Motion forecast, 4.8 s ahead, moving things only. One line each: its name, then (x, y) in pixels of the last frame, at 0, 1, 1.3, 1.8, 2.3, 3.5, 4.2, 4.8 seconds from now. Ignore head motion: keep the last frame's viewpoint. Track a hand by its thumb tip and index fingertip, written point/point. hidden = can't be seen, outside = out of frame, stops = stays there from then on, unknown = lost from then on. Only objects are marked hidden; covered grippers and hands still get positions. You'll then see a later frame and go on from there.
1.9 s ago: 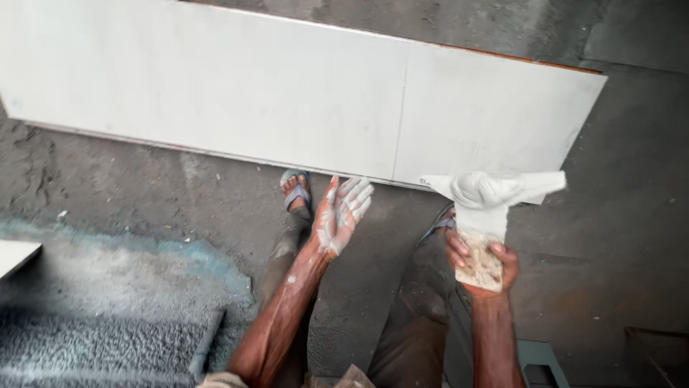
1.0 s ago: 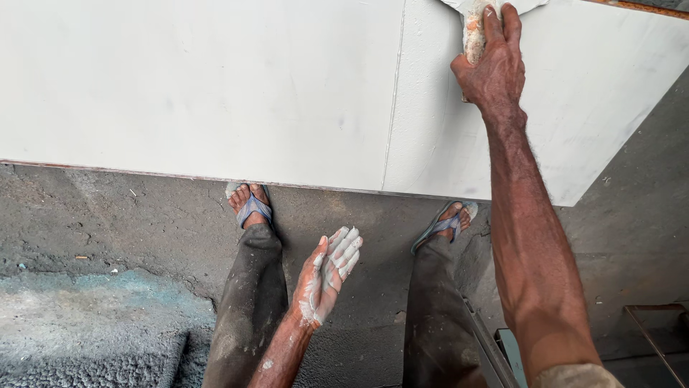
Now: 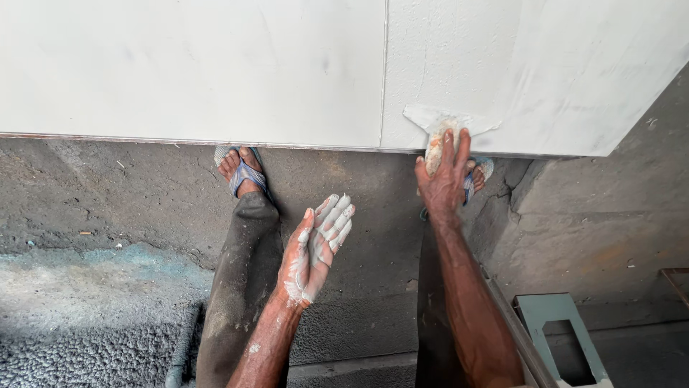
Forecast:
white T-shaped putty scraper: (444, 133) (356, 280) (426, 116) outside outside (420, 230) (441, 317) (559, 303)
left hand: (306, 213)/(333, 200) (265, 217)/(318, 192) (271, 198)/(317, 183) (263, 196)/(303, 178) (258, 196)/(301, 176) (303, 214)/(308, 192) (326, 286)/(403, 211) (363, 277)/(448, 247)
right hand: (418, 160)/(449, 131) (358, 318)/(355, 270) (414, 154)/(441, 115) outside outside (426, 265)/(427, 223) (444, 368)/(454, 313) (576, 339)/(546, 287)

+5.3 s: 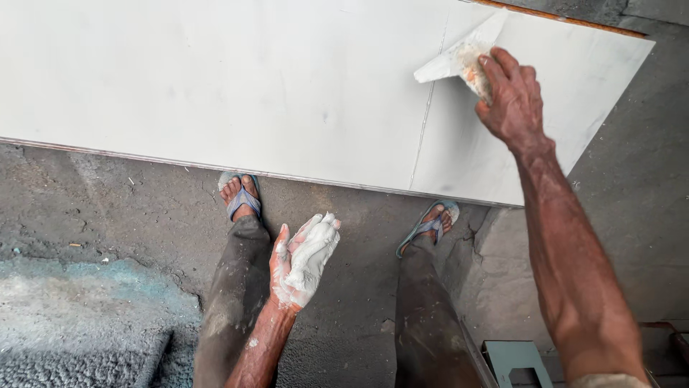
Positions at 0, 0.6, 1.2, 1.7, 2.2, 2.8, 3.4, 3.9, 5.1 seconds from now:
white T-shaped putty scraper: (469, 60) (294, 14) (384, 254) (363, 309) (489, 77) (481, 48) (475, 109) (429, 192) (506, 177)
left hand: (281, 225)/(320, 215) (247, 210)/(284, 195) (217, 204)/(277, 181) (298, 207)/(356, 204) (321, 213)/(339, 209) (315, 211)/(332, 208) (319, 214)/(335, 210) (323, 223)/(344, 215) (343, 227)/(348, 220)
right hand: (486, 107)/(483, 62) (335, 35)/(306, 4) (399, 273)/(384, 256) (382, 331)/(359, 300) (476, 111)/(503, 76) (465, 75)/(497, 43) (454, 140)/(482, 110) (396, 205)/(430, 195) (509, 210)/(499, 171)

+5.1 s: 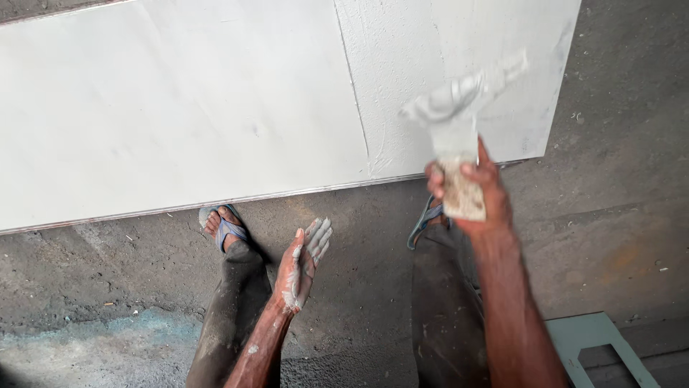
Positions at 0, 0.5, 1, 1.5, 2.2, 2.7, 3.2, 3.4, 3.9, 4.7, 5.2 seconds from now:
white T-shaped putty scraper: (456, 136) (474, 9) (468, 15) (476, 126) (325, 285) (365, 234) (139, 46) (218, 50) (402, 16) (371, 2) (395, 141)
left hand: (300, 233)/(319, 224) (297, 230)/(316, 224) (299, 231)/(319, 225) (300, 235)/(321, 227) (294, 233)/(326, 229) (237, 224)/(282, 205) (244, 220)/(277, 206) (241, 221)/(274, 207) (248, 222)/(279, 210) unknown
right hand: (466, 174)/(452, 131) (471, 38)/outside (456, 34)/outside (458, 158)/(480, 125) (327, 318)/(330, 272) (368, 271)/(369, 229) (193, 86)/(146, 37) (260, 87)/(222, 44) (399, 69)/(421, 28) (369, 47)/outside (393, 177)/(404, 145)

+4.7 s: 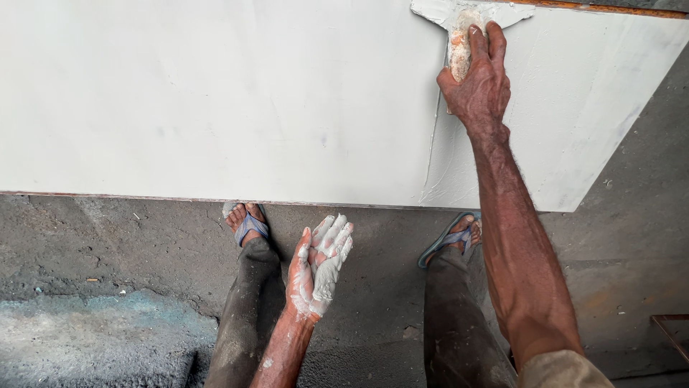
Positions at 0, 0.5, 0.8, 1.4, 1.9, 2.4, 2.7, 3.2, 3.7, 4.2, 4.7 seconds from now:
white T-shaped putty scraper: (464, 30) (446, 167) (447, 240) (484, 339) (537, 316) (631, 297) (617, 87) (600, 61) (602, 71) (534, 194) (482, 265)
right hand: (448, 73)/(477, 30) (438, 202)/(454, 172) (437, 264)/(452, 234) outside/(508, 342) (558, 357)/(527, 296) (652, 342)/(605, 300) (590, 125)/(632, 81) (580, 97)/(623, 48) (578, 100)/(620, 53) (508, 218)/(539, 197) (468, 301)/(493, 264)

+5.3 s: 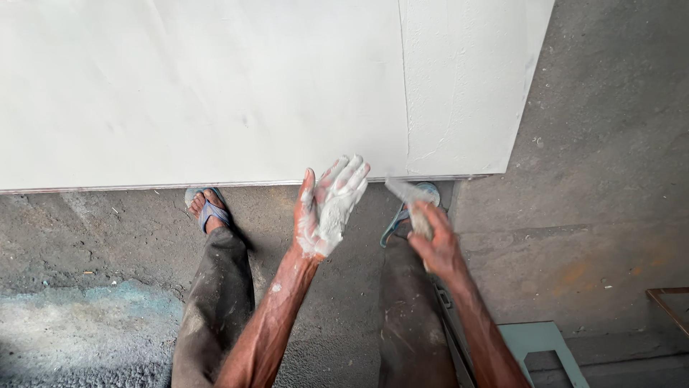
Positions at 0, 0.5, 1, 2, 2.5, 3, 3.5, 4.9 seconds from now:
white T-shaped putty scraper: (415, 206) (421, 16) (420, 15) (414, 166) (480, 272) (371, 266) (415, 251) (520, 32)
left hand: (301, 171)/(343, 161) (274, 239)/(301, 236) (274, 235)/(304, 232) (263, 234)/(294, 226) (366, 202)/(405, 202) (318, 198)/(367, 162) (374, 165)/(418, 158) (309, 246)/(335, 243)
right hand: (412, 235)/(421, 202) (416, 61)/(432, 14) (417, 55)/(433, 10) (408, 199)/(420, 167) (505, 313)/(470, 278) (383, 324)/(380, 273) (425, 297)/(414, 235) (507, 62)/(533, 21)

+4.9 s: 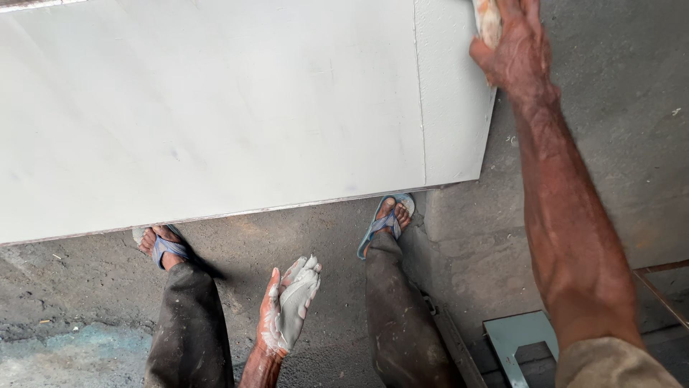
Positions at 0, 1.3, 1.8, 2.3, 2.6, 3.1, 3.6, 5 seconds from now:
white T-shaped putty scraper: (488, 17) (458, 173) (458, 196) (369, 278) (410, 195) (167, 42) (473, 1) (405, 6)
left hand: (272, 270)/(303, 261) (281, 265)/(310, 256) (326, 235)/(350, 229) (321, 220)/(357, 185) (240, 230)/(299, 200) (213, 274)/(252, 257) (207, 265)/(252, 251) (220, 261)/(258, 250)
right hand: (476, 51)/(501, 4) (442, 205)/(462, 173) (444, 222)/(465, 195) (370, 330)/(382, 277) (411, 239)/(416, 190) (223, 85)/(178, 32) (482, 54)/(485, 1) (403, 60)/(418, 4)

